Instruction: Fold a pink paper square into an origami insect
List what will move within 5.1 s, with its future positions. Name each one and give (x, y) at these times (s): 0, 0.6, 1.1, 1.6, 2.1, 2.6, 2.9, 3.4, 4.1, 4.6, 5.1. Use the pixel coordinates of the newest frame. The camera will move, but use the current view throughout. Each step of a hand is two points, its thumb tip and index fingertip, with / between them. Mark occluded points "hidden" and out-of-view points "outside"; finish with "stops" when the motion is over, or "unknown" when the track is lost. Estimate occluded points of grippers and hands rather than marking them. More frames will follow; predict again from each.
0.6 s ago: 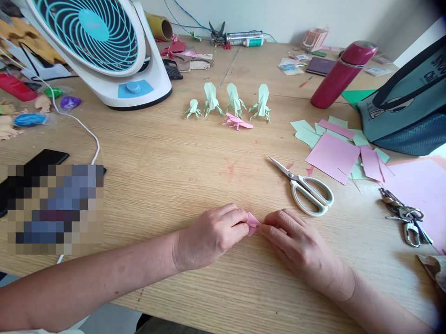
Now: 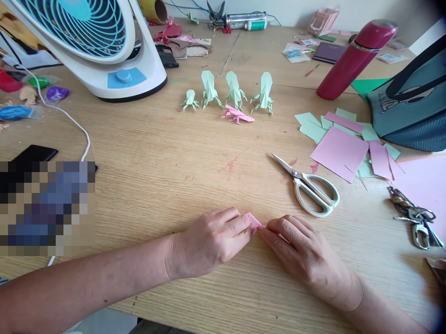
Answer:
small folded pink paper: (254, 222) (255, 222) (256, 223) (261, 226) stops
left hand: (250, 235)/(255, 231) (249, 239)/(253, 236) (251, 229)/(256, 233) (255, 226)/(252, 231) (261, 226)/(253, 230) (260, 223)/(252, 229) stops
right hand: (272, 239)/(264, 245) (271, 237)/(262, 238) (268, 231)/(263, 237) (266, 227)/(263, 234) (279, 236)/(268, 236) (282, 248)/(262, 231) (281, 247)/(262, 230) (280, 245)/(262, 229) (283, 250)/(262, 234) (281, 249)/(260, 231) (276, 247)/(261, 232)

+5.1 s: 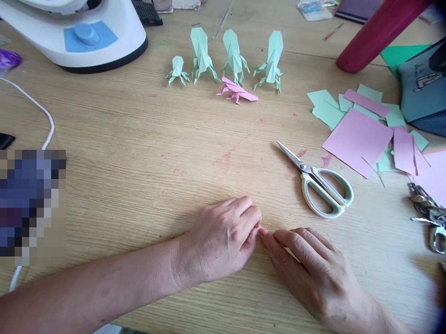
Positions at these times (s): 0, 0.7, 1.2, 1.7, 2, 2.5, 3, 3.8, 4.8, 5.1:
small folded pink paper: (261, 229) (262, 230) (258, 227) (255, 231) (253, 230) (247, 231) (259, 239) (262, 250) (263, 239) (261, 240)
left hand: (257, 226)/(252, 232) (258, 225)/(254, 229) (258, 225)/(256, 229) (258, 226)/(256, 231) (258, 227)/(258, 226) (249, 227)/(245, 231) (265, 227)/(258, 222) (270, 235)/(256, 235) (262, 234)/(260, 238) (266, 232)/(261, 232)
right hand: (277, 254)/(261, 237) (276, 252)/(261, 238) (275, 253)/(261, 239) (274, 253)/(264, 242) (282, 249)/(268, 239) (291, 233)/(272, 222) (273, 241)/(258, 232) (264, 246)/(262, 245) (264, 242)/(261, 244) (261, 238)/(259, 240)

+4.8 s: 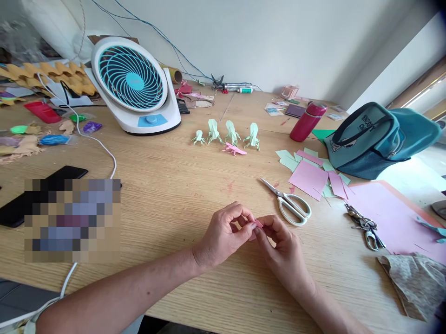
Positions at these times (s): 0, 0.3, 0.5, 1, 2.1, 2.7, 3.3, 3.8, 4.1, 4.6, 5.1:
small folded pink paper: (256, 227) (255, 229) (255, 229) (256, 227) (254, 232) (254, 230) (255, 234) (256, 233) (254, 239) (251, 239) (250, 238)
left hand: (255, 224)/(253, 226) (257, 222)/(254, 224) (260, 223)/(255, 227) (260, 224)/(251, 227) (262, 234)/(246, 232) (261, 229)/(248, 232) (256, 224)/(253, 227) (250, 231)/(248, 235) (251, 237)/(249, 239) (247, 233)/(245, 240) (244, 235)/(242, 241)
right hand: (256, 229)/(255, 233) (254, 228)/(253, 232) (252, 228)/(253, 233) (248, 232)/(253, 238) (249, 237)/(252, 243) (251, 233)/(254, 242) (251, 231)/(255, 241) (256, 235)/(253, 227) (257, 236)/(254, 236) (255, 238)/(251, 244) (252, 238)/(249, 241)

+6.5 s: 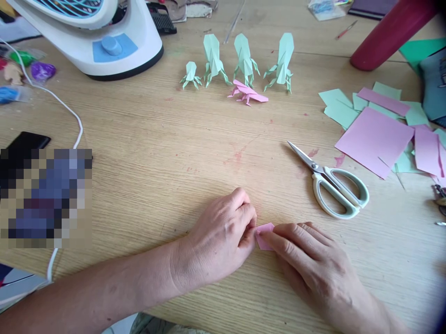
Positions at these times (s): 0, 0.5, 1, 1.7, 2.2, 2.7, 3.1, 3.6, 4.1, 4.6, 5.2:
small folded pink paper: (264, 235) (264, 232) (265, 233) (265, 236) (264, 240) (267, 242) (268, 241) (284, 240) (295, 248) (295, 246) (286, 249)
left hand: (255, 226)/(250, 232) (252, 224)/(248, 232) (246, 232)/(261, 232) (244, 250)/(255, 237) (247, 239)/(251, 239) (250, 230)/(251, 238) (256, 232)/(256, 236) (272, 233)/(267, 242) (288, 236)/(300, 234) (312, 248)/(280, 243) (307, 247)/(288, 244)
right hand: (278, 250)/(261, 241) (280, 257)/(260, 241) (280, 260)/(259, 240) (282, 266)/(259, 243) (282, 249)/(267, 244) (274, 241)/(268, 245) (276, 239)/(268, 243) (279, 241)/(279, 243) (284, 252)/(290, 257) (288, 259)/(293, 259) (289, 255)/(283, 252)

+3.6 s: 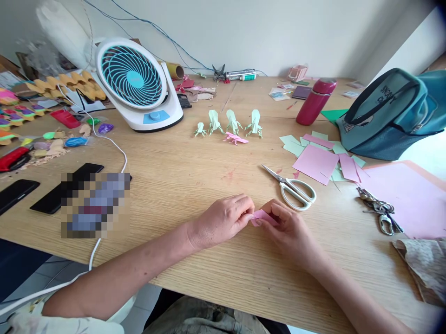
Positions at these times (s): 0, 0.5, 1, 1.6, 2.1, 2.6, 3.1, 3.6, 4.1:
small folded pink paper: (259, 218) (263, 217) (262, 214) (257, 216) (262, 210) stops
left hand: (251, 214)/(249, 219) (258, 209)/(263, 205) (270, 212)/(254, 215) (266, 210)/(258, 213) (257, 209)/(255, 208) (260, 211)/(254, 209) (257, 206)/(257, 206) (253, 206)/(253, 207) (254, 207)/(252, 211)
right hand: (256, 219)/(258, 223) (256, 218)/(264, 229) (257, 218)/(265, 228) (256, 215)/(258, 222) (268, 215)/(269, 219) (275, 217)/(270, 215) (272, 215)/(271, 217) (267, 213)/(268, 218) (266, 214)/(266, 218)

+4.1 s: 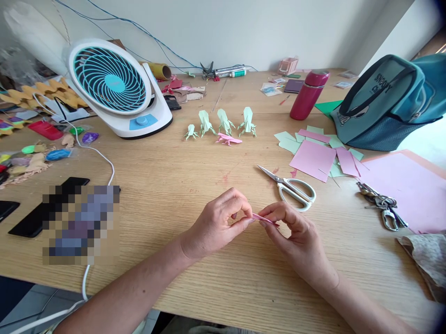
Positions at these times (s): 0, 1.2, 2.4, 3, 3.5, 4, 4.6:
small folded pink paper: (262, 219) (263, 222) (261, 228) (260, 222) (261, 221) (258, 223) (257, 228)
left hand: (251, 215)/(249, 220) (262, 220)/(257, 224) (255, 221)/(259, 224) (259, 217)/(257, 220) (262, 219)/(260, 213) (262, 218)/(266, 223) (265, 221)/(265, 230)

